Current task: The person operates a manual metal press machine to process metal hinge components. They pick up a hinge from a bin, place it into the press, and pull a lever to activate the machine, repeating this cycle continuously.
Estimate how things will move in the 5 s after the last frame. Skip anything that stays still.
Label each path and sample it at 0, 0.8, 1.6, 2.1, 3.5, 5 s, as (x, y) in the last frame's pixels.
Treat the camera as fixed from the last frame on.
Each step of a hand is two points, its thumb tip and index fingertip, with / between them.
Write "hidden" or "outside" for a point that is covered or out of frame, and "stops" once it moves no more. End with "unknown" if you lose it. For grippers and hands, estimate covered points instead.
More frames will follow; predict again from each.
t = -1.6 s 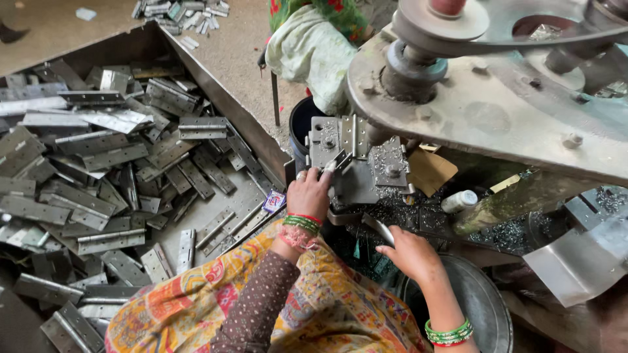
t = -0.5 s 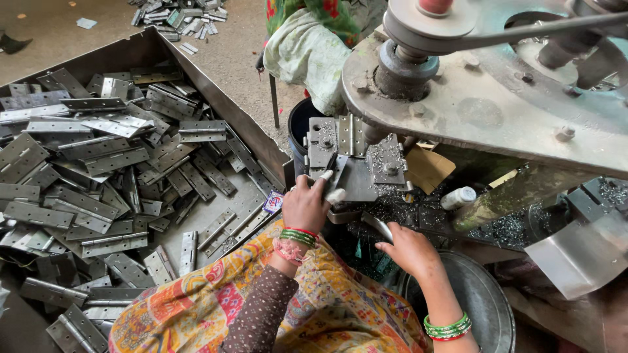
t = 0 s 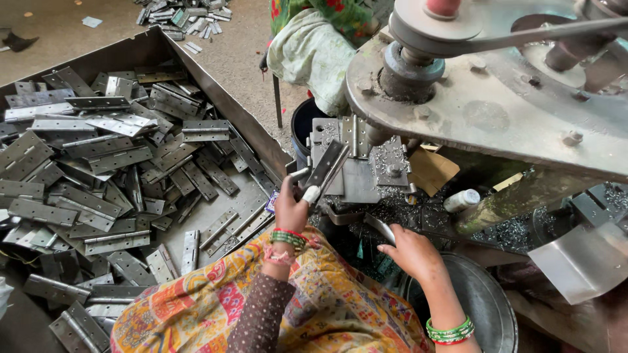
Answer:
metal machine lever: (383, 229) (383, 229) (385, 232) (382, 254) (386, 241) (398, 242)
steel hinge: (327, 169) (325, 185) (358, 178) (358, 169) (358, 151) (376, 197)
left hand: (309, 193)/(301, 176) (308, 202)/(301, 191) (367, 207)/(353, 191) (363, 201)/(353, 184) (356, 179)/(354, 176) (366, 216)/(366, 207)
right hand: (379, 247)/(395, 235) (380, 248)/(395, 234) (380, 254)/(398, 240) (381, 266)/(391, 260) (383, 261)/(401, 252) (399, 230)/(415, 218)

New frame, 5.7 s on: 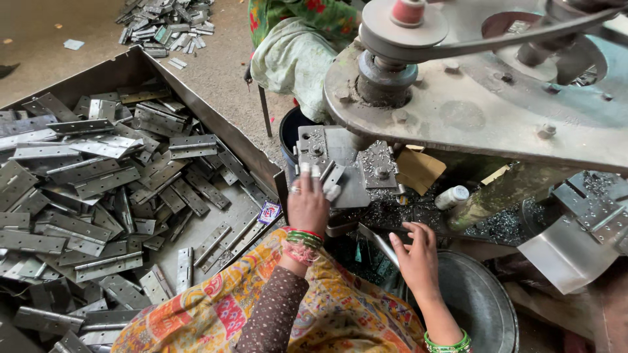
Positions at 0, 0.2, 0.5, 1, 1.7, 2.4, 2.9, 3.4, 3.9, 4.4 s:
metal machine lever: (384, 246) (375, 246) (370, 245) (368, 260) (368, 248) (370, 249) (351, 264) (315, 265) (315, 260) (314, 259)
steel hinge: (332, 178) (333, 186) (347, 178) (346, 178) (343, 167) (340, 150) stops
left hand: (319, 195)/(313, 175) (346, 210)/(325, 189) (361, 200)/(343, 189) (350, 211)/(342, 199) (346, 190)/(340, 180) (341, 181)/(338, 177) (298, 216)/(296, 195) (176, 282)/(162, 272) (182, 276)/(162, 269) (185, 271)/(181, 256)
right hand: (391, 237)/(405, 224) (390, 237)/(404, 225) (389, 239)/(401, 227) (370, 276)/(386, 253) (377, 271)/(394, 265) (375, 269)/(392, 266) (380, 263)/(393, 255) (382, 251)/(390, 238) stops

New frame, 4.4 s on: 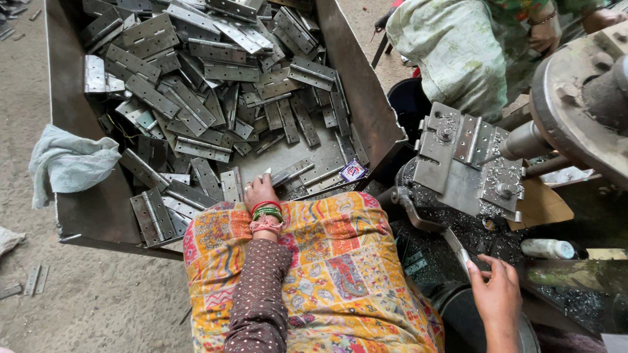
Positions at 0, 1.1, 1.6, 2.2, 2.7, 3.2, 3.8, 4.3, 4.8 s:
metal machine lever: (460, 253) (584, 293) outside outside outside outside (591, 285) (538, 278) (531, 278)
steel hinge: (263, 183) (442, 164) (473, 236) (494, 269) (476, 264) (471, 192) (476, 182) stops
left hand: (265, 184)/(268, 170) (417, 195)/(435, 177) (444, 232)/(448, 219) (463, 283)/(463, 261) (446, 268)/(456, 260) (442, 240)/(432, 219) (467, 208)/(464, 192) stops
right hand: (470, 265)/(482, 258) (469, 267)/(482, 260) (485, 274)/(492, 253) (506, 274)/(499, 257) (502, 274)/(493, 260) (495, 266)/(493, 252) (468, 271)/(486, 263) (452, 275)/(471, 272) (447, 276)/(470, 273)

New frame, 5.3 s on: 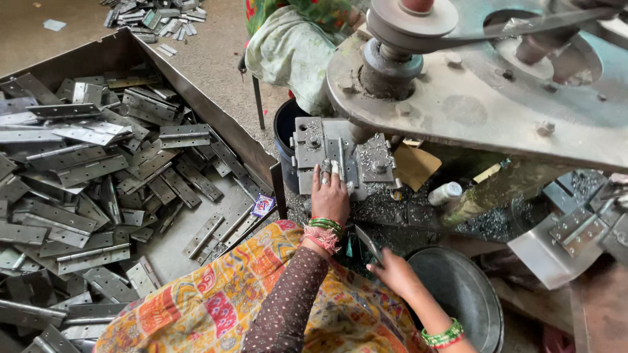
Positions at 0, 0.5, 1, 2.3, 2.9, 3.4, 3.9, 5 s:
metal machine lever: (370, 247) (370, 249) (368, 248) (379, 253) (409, 253) (411, 246) (401, 246) (370, 249)
steel hinge: (341, 160) (341, 163) (341, 149) (340, 146) (376, 212) (339, 170) (339, 176) (341, 161)
left hand: (340, 190)/(337, 181) (341, 193)/(336, 187) (340, 182)/(338, 177) (337, 170)/(335, 171) (362, 218)/(361, 210) (346, 170)/(345, 165) (346, 196)/(323, 175) (341, 184)/(337, 173)
right hand: (368, 265)/(383, 263) (368, 269)/(383, 256) (367, 272)/(380, 264) (373, 267)/(384, 260) (406, 229)/(414, 218) (403, 233)/(411, 222) (401, 232)/(408, 224) (372, 264)/(386, 261)

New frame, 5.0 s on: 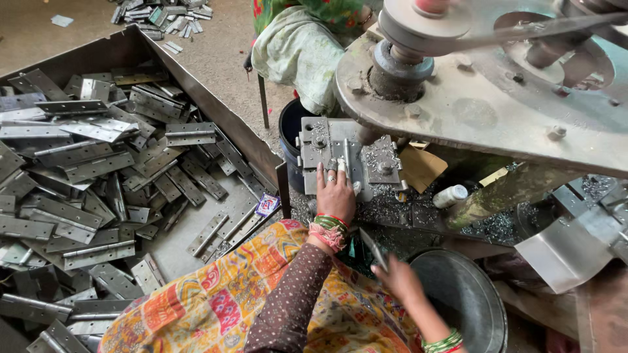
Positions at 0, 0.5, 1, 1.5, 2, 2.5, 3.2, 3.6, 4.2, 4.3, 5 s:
metal machine lever: (376, 251) (378, 244) (379, 244) (374, 254) (375, 237) (384, 239) (381, 241) (381, 241) (373, 256) (372, 258) (373, 249)
steel hinge: (346, 162) (348, 152) (345, 145) (343, 138) stops
steel hinge: (99, 254) (99, 254) (99, 254) (99, 254) (99, 254) (113, 248) (227, 225) (345, 178) (348, 175) (348, 174) (344, 165)
left hand: (347, 185)/(343, 174) (348, 182)/(345, 177) (346, 178)/(344, 180) (338, 199)/(338, 190) (119, 255)/(106, 245) (128, 241)/(123, 236) (238, 224)/(243, 215) (350, 206)/(347, 191) (352, 204)/(344, 187) (351, 205)/(344, 191) (346, 191)/(341, 183)
right hand: (374, 265)/(388, 263) (375, 262)/(392, 258) (377, 267)/(394, 261) (372, 268)/(385, 262) (383, 246)/(390, 233) (389, 240)/(396, 236) (379, 250)/(388, 240) (381, 250)/(388, 238) (375, 272)/(383, 271) (374, 272)/(384, 269) (372, 269)/(388, 266)

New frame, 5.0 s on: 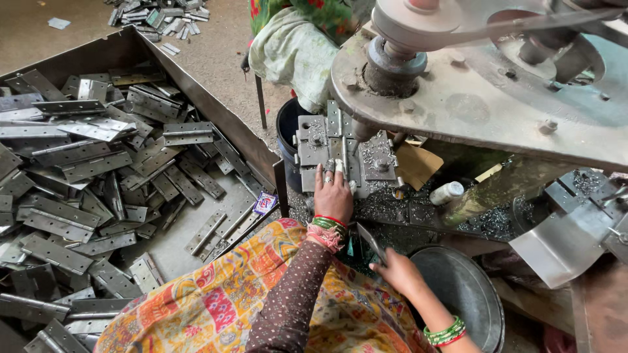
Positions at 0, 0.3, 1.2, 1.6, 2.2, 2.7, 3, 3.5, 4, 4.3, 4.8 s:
steel hinge: (343, 160) (347, 157) (345, 143) (343, 141) (356, 190) (321, 169) (327, 174) (347, 172) (348, 171) (345, 160) (345, 149)
left hand: (344, 186)/(340, 178) (346, 185)/(341, 176) (344, 178)/(344, 177) (340, 170)/(338, 175) (356, 212)/(354, 207) (355, 181)/(351, 172) (318, 183)/(309, 164) (356, 195)/(344, 180) (348, 194)/(343, 181) (346, 188)/(341, 175) (345, 177)/(341, 169)
right hand: (372, 265)/(388, 262) (372, 266)/(382, 265) (373, 262)/(393, 258) (368, 270)/(384, 268) (393, 230)/(404, 220) (392, 232)/(404, 222) (391, 233)/(404, 223) (383, 243)/(399, 228) (377, 268)/(391, 259) (370, 268)/(384, 265) (372, 270)/(385, 267)

